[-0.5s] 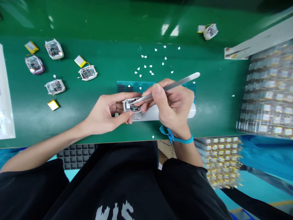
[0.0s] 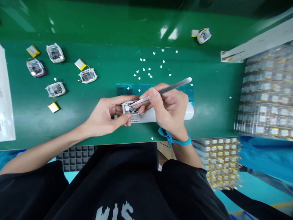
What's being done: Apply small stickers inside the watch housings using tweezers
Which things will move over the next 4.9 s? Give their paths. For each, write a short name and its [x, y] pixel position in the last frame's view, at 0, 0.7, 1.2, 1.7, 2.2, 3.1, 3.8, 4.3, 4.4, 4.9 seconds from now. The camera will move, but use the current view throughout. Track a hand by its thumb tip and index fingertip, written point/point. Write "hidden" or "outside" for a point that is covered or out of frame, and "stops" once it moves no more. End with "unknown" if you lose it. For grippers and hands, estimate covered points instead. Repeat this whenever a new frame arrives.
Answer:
metal tweezers: [161, 92] [156, 84] [149, 93] [176, 82] [151, 117] [144, 121] [151, 115] [143, 100] [155, 121] [164, 123]
white watch housing with battery: [131, 108] [123, 91] [133, 94] [134, 107] [116, 77] [117, 81] [99, 70] [98, 62] [94, 63] outside
left hand: [133, 117]/[143, 102] [122, 88]/[127, 89] [125, 101]/[128, 99] [122, 94]/[125, 98] [116, 83]/[110, 86] [122, 86]/[111, 87] [112, 79]/[106, 69] [110, 82]/[111, 74] [109, 82]/[114, 84] [125, 67]/[128, 69]
right hand: [148, 89]/[141, 100] [143, 85]/[137, 90] [138, 91]/[131, 91] [161, 78]/[154, 68] [139, 110]/[125, 110] [134, 111]/[124, 105] [144, 110]/[132, 100] [150, 103]/[133, 101] [151, 109]/[138, 106] [154, 114]/[143, 106]

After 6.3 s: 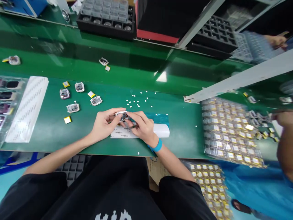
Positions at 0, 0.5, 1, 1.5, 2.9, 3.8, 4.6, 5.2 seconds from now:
metal tweezers: [133, 125] [131, 131] [134, 130] [135, 133] [127, 137] [154, 123] [144, 123] [145, 117]
white watch housing with battery: [122, 116] [120, 115] [126, 121] [125, 121] [123, 121] [121, 131] [123, 130] [119, 129]
left hand: [123, 115]/[126, 111] [123, 114]/[124, 112] [126, 122]/[127, 122] [126, 122]/[127, 123] [124, 120]/[122, 120] [120, 132]/[124, 131] [124, 132]/[127, 127] [126, 132]/[130, 128]
right hand: [126, 119]/[126, 113] [129, 120]/[123, 117] [129, 119]/[127, 117] [130, 121]/[127, 117] [129, 126]/[121, 117] [157, 115]/[139, 122] [141, 120]/[137, 124] unknown

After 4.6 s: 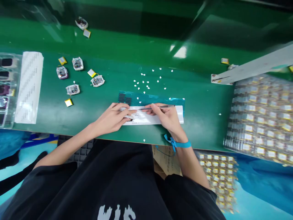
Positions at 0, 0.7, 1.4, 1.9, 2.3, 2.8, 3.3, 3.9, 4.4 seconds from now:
metal tweezers: [153, 108] [155, 100] [159, 88] [156, 89] [153, 94] [147, 97] [147, 96] [157, 95] [142, 112]
white watch housing with battery: [127, 116] [134, 110] [132, 97] [131, 99] [130, 99] [117, 93] [123, 102] [126, 94] [121, 85]
left hand: [129, 118]/[134, 112] [131, 118]/[136, 114] [133, 103]/[139, 87] [134, 103]/[138, 87] [131, 95]/[137, 90] [118, 89]/[119, 92] [124, 100]/[127, 100] [119, 88]/[125, 89] [119, 86]/[117, 87]

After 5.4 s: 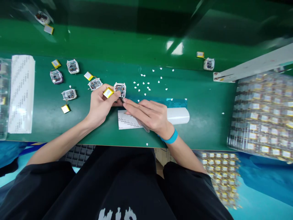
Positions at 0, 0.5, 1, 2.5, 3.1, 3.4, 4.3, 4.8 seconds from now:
metal tweezers: [140, 121] [143, 122] [145, 118] [144, 113] [145, 103] [148, 101] [142, 109] [144, 100]
white watch housing with battery: [120, 90] [119, 86] [92, 37] stops
white watch housing with battery: [209, 64] [209, 64] [209, 64] [130, 101] [125, 100] [130, 103] [127, 105] [128, 105]
left hand: [121, 93]/[115, 94] [124, 91]/[116, 86] [142, 46]/[142, 47] [133, 100]/[133, 96] [131, 95]/[122, 96] [134, 101]/[133, 99] [137, 103]/[132, 104] [135, 104]/[132, 99]
right hand: [128, 111]/[122, 106] [129, 110]/[125, 102] [133, 106]/[126, 96] [136, 102]/[134, 99] [132, 101]/[134, 99] [138, 98]/[136, 98] [140, 101]/[131, 100] [146, 96]/[135, 88]

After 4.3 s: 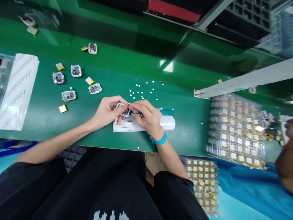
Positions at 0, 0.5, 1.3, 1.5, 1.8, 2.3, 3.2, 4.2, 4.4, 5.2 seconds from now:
metal tweezers: [136, 114] [138, 107] [132, 118] [131, 118] [131, 118] [148, 106] [152, 117] [156, 104] [155, 103] [153, 105]
white watch housing with battery: [123, 109] [124, 109] [124, 110] [123, 111] [122, 111] [125, 111] [127, 127] [131, 108] stops
left hand: [133, 108]/[128, 109] [131, 109]/[128, 105] [128, 109]/[125, 107] [127, 108]/[124, 108] [126, 109]/[123, 109] [129, 111]/[128, 108] [130, 127]/[130, 127] [133, 116]/[138, 103] [133, 115]/[139, 102] [132, 111]/[138, 103]
right hand: [135, 107]/[128, 105] [141, 103]/[131, 95] [134, 111]/[125, 105] [135, 111]/[126, 104] [132, 111]/[124, 107] [128, 106]/[129, 108] [148, 113]/[143, 119] [151, 100]/[143, 105] [150, 99]/[142, 104] [146, 103]/[138, 107]

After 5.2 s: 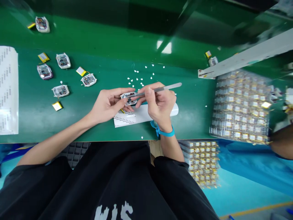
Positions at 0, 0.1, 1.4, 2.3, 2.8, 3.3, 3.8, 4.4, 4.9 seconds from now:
metal tweezers: [155, 90] [158, 96] [147, 94] [137, 113] [135, 114] [139, 114] [137, 114] [158, 104] [153, 102]
white watch housing with battery: [130, 98] [130, 101] [134, 111] hidden [127, 66] hidden [120, 57] outside outside
left hand: [132, 101]/[137, 91] [127, 98]/[134, 92] [123, 105]/[125, 107] [118, 80]/[111, 85] [118, 83]/[110, 87] [119, 82]/[116, 74] [108, 60]/[102, 52] [189, 55]/[183, 58] unknown
right hand: [147, 89]/[138, 95] [154, 91]/[141, 93] [138, 88]/[127, 83] [128, 101]/[121, 97] [128, 102]/[118, 100] [127, 103]/[119, 98] [127, 102]/[118, 97] [153, 90]/[145, 80] [150, 88]/[141, 81]

